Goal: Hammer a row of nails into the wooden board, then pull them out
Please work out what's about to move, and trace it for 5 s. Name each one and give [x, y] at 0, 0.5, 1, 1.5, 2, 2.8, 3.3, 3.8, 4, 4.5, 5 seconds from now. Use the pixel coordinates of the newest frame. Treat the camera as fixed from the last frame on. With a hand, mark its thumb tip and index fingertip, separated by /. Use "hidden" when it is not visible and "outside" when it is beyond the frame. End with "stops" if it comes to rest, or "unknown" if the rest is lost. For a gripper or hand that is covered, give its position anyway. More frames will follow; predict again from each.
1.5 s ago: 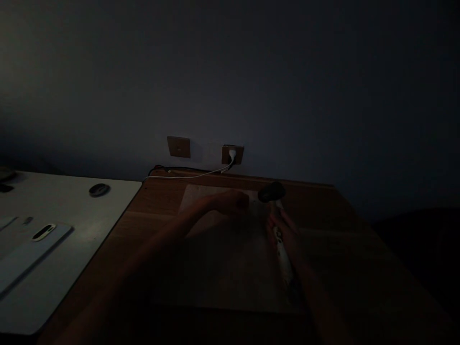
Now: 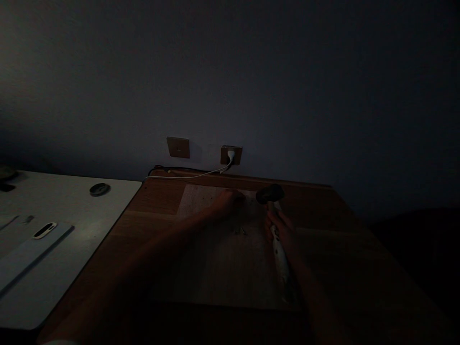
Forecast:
black-headed mallet with white handle: [276, 240] [275, 236] [261, 238] [263, 238] [262, 237] [261, 239] [255, 229] [249, 238] stops
left hand: [239, 203]/[245, 201] [240, 203]/[244, 197] [241, 202]/[244, 191] [233, 210]/[234, 207] [224, 199]/[229, 200] [229, 200]/[234, 202] [230, 201]/[237, 193] [233, 203]/[237, 190] [233, 203]/[238, 190] [233, 202]/[238, 192] [228, 202]/[234, 191]
right hand: [266, 210]/[263, 211] [259, 206]/[259, 213] [246, 209]/[250, 219] [250, 210]/[253, 217] [251, 209]/[254, 217] [249, 209]/[252, 219] [244, 202]/[246, 213] [236, 209]/[240, 218] stops

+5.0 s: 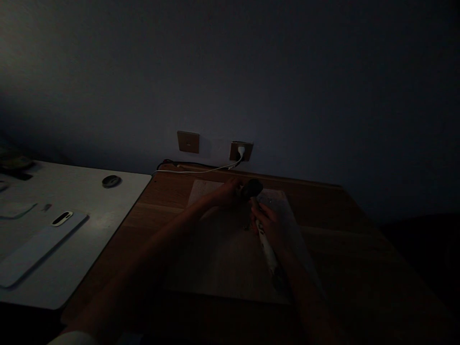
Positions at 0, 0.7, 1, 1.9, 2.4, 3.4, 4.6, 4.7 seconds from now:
black-headed mallet with white handle: [262, 233] [268, 229] [267, 229] [268, 230] [267, 229] [257, 230] [253, 230] [257, 228]
left hand: [237, 198]/[243, 187] [237, 226]/[240, 225] [231, 201]/[232, 198] [230, 193]/[233, 193] [229, 196]/[231, 196] [234, 196]/[238, 186] [232, 194]/[239, 184] [230, 194]/[236, 185]
right hand: [250, 206]/[251, 212] [260, 204]/[261, 211] [261, 203]/[261, 210] [260, 204]/[261, 212] [260, 205]/[260, 212] [245, 203]/[246, 213] [241, 204]/[245, 213] [247, 202]/[248, 211]

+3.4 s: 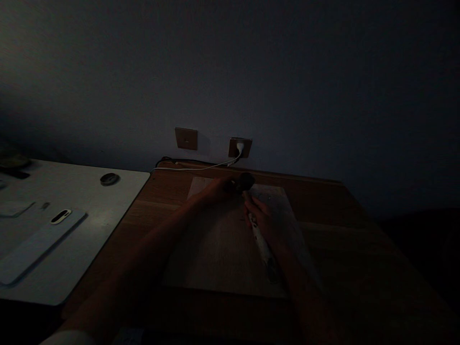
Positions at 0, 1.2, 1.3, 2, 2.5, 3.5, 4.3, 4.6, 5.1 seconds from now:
black-headed mallet with white handle: [256, 226] [252, 226] [256, 224] [271, 221] [269, 224] [245, 223] [264, 220] [274, 217] [269, 218]
small metal nail: [233, 186] [231, 185] [233, 186] hidden hidden hidden hidden [240, 193] [240, 193]
left hand: [233, 193]/[237, 183] [231, 191]/[238, 180] [229, 191]/[236, 181] [238, 206]/[240, 207] [223, 193]/[227, 192] [226, 194]/[230, 183] [228, 196]/[232, 188] [250, 227]/[253, 229] [242, 217]/[247, 218]
right hand: [244, 200]/[245, 209] [240, 201]/[244, 210] [246, 198]/[247, 207] [265, 195]/[264, 201] [263, 196]/[261, 201] [233, 198]/[235, 205] [252, 194]/[253, 201] [266, 192]/[263, 191] [261, 194]/[260, 197]

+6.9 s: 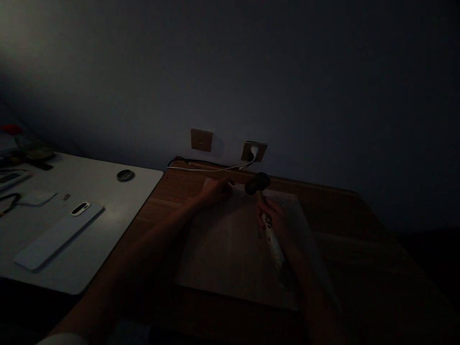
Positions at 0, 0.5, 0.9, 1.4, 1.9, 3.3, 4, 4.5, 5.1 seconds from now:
black-headed mallet with white handle: [269, 227] [251, 227] [249, 226] [270, 224] [279, 221] [275, 221] [250, 222] [240, 223] [239, 223]
small metal nail: [233, 186] [229, 186] [229, 186] [232, 189] [237, 194] stops
small metal nail: [259, 235] [259, 235] [259, 235] [259, 235] hidden [222, 189] [225, 185] [220, 183] [219, 183]
left hand: [229, 194]/[234, 186] [229, 193]/[234, 182] [230, 194]/[234, 180] [232, 192]/[235, 186] [263, 246]/[261, 248] [220, 193]/[222, 192] [222, 193]/[225, 193] [223, 193]/[226, 184] [221, 192]/[226, 183]
right hand: [257, 201]/[257, 210] [237, 202]/[240, 210] [235, 203]/[239, 210] [258, 199]/[258, 206] [270, 197]/[267, 196] [266, 197]/[263, 200] [238, 199]/[239, 204] [227, 198]/[230, 208] [225, 200]/[229, 208]

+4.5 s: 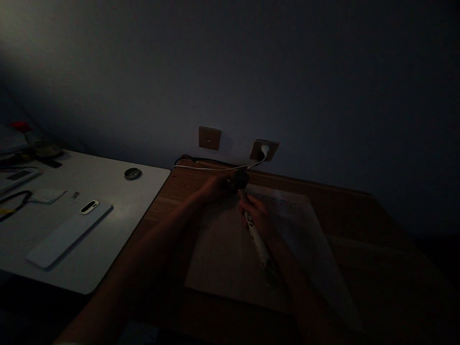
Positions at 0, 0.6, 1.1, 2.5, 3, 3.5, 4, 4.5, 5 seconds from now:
black-headed mallet with white handle: [252, 225] [250, 225] [256, 228] [273, 250] stops
light wooden board: [260, 240] [260, 240] [260, 240] [260, 240] [260, 240] [261, 242] [263, 240] [313, 250] [371, 253]
small metal nail: [229, 183] [229, 182] [230, 183] [240, 194] stops
left hand: [232, 192]/[235, 183] [230, 192]/[235, 182] [230, 192]/[235, 183] [238, 194]/[234, 185] [237, 190]/[234, 184] [229, 178]/[226, 179] [218, 179]/[219, 178] [250, 191]/[252, 192] [287, 194]/[290, 195]
right hand: [238, 199]/[241, 209] [236, 201]/[239, 210] [244, 201]/[240, 205] [307, 274]/[299, 261] unknown

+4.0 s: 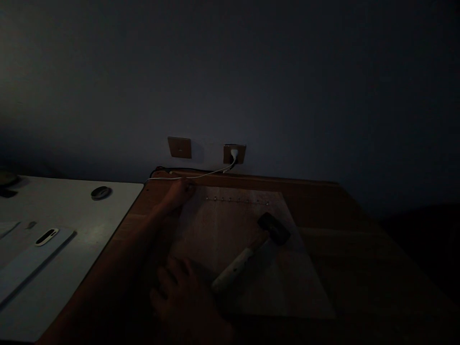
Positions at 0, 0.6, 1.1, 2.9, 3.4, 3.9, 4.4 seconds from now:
light wooden board: [238, 243] [286, 246] [336, 240] [234, 243] [233, 240] [233, 242] [234, 234]
left hand: [193, 188]/[196, 186] [226, 196]/[229, 196] [262, 194]/[265, 194] [189, 194]/[194, 191] [200, 205]/[208, 205] [206, 223]/[210, 200] [208, 208]/[212, 189]
right hand: [149, 306]/[153, 291] [221, 320]/[216, 288] [311, 314]/[278, 271] unknown

